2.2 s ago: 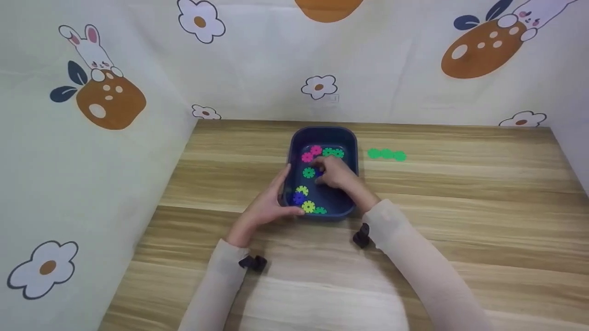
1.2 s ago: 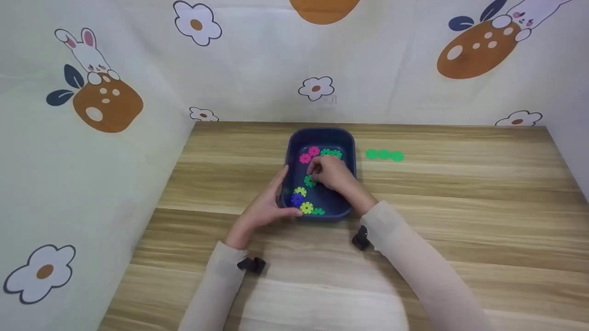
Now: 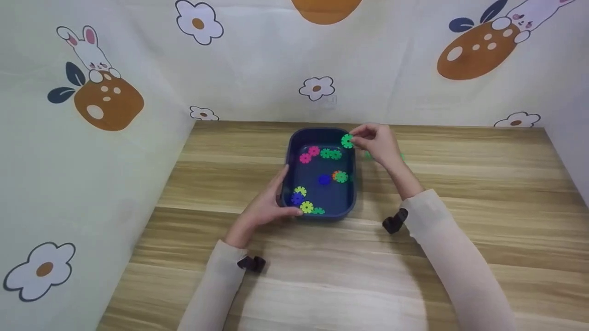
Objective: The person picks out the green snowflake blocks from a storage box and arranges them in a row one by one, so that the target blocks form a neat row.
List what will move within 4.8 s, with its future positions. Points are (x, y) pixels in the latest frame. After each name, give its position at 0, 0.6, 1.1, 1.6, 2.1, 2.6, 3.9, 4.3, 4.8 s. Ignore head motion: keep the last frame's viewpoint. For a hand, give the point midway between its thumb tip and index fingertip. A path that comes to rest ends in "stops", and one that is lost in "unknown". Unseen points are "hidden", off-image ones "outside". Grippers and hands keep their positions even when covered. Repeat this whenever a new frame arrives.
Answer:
green snowflake block: (347, 141) (390, 141) (407, 149) (410, 156) stops
green snowflake block: (337, 154) (337, 154) (337, 154) (337, 154) (337, 154) (337, 154) (322, 164) (322, 172) (319, 176)
right hand: (348, 140) (392, 140) (410, 149) (412, 157) (412, 158) (408, 149) (317, 164) (318, 172) (317, 175)

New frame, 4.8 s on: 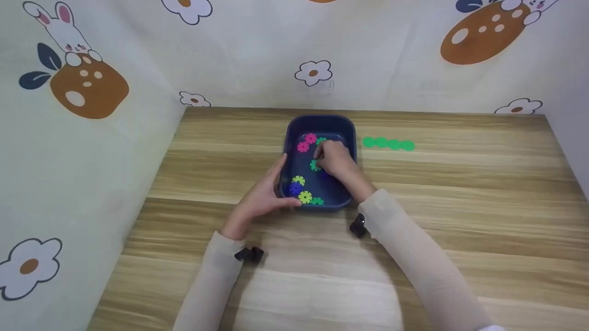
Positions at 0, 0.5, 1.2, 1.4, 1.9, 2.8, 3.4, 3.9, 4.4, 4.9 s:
green snowflake block: (316, 165) (311, 162) (329, 136) (345, 130) (384, 124) (420, 136) (423, 145) stops
right hand: (313, 164) (308, 159) (330, 134) (346, 129) (386, 123) (423, 135) (426, 145) (426, 144) (417, 136) (383, 135)

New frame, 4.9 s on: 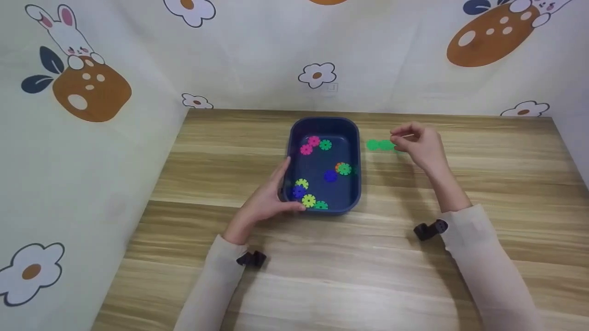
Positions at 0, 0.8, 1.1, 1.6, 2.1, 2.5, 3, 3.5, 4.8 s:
green snowflake block: (321, 205) (321, 205) (316, 206) (314, 204) (312, 203) (311, 193) (322, 172) (356, 148) (439, 142)
right hand: (388, 138) (310, 189) (315, 206) (314, 204) (310, 200) (309, 191) (321, 170) (357, 147) (444, 142)

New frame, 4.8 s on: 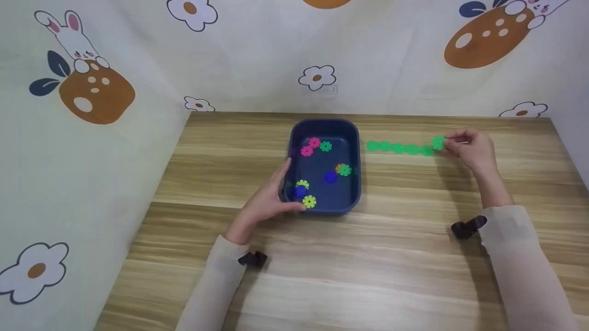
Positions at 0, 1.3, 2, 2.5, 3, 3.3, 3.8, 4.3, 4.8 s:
green snowflake block: (326, 146) (326, 146) (326, 146) (326, 146) (326, 146) (325, 147) (321, 156) (316, 164) (308, 163)
right hand: (443, 143) (442, 144) (410, 130) (368, 127) (328, 134) (318, 141) (316, 161) (315, 164) (308, 161)

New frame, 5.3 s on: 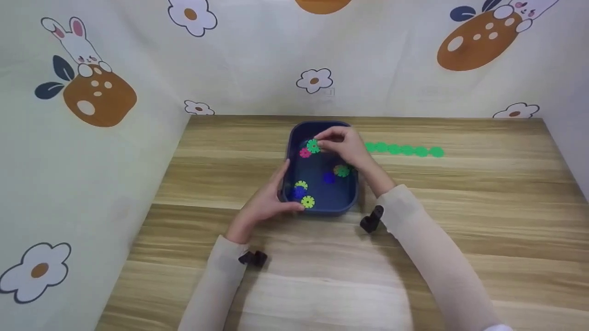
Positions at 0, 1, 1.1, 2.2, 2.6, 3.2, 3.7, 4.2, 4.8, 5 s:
green snowflake block: (314, 145) (426, 128) (434, 131) (448, 153) stops
green snowflake block: (342, 171) (342, 171) (342, 171) (342, 171) (342, 171) (342, 171) (342, 171) (342, 171) (313, 187) (311, 190)
orange snowflake block: (337, 169) (337, 169) (337, 169) (337, 169) (337, 169) (337, 169) (337, 169) (337, 169) (314, 176) (313, 181)
right hand: (314, 142) (427, 128) (435, 131) (449, 152) (451, 147) (407, 134) (353, 142) (316, 156) (309, 176) (309, 186)

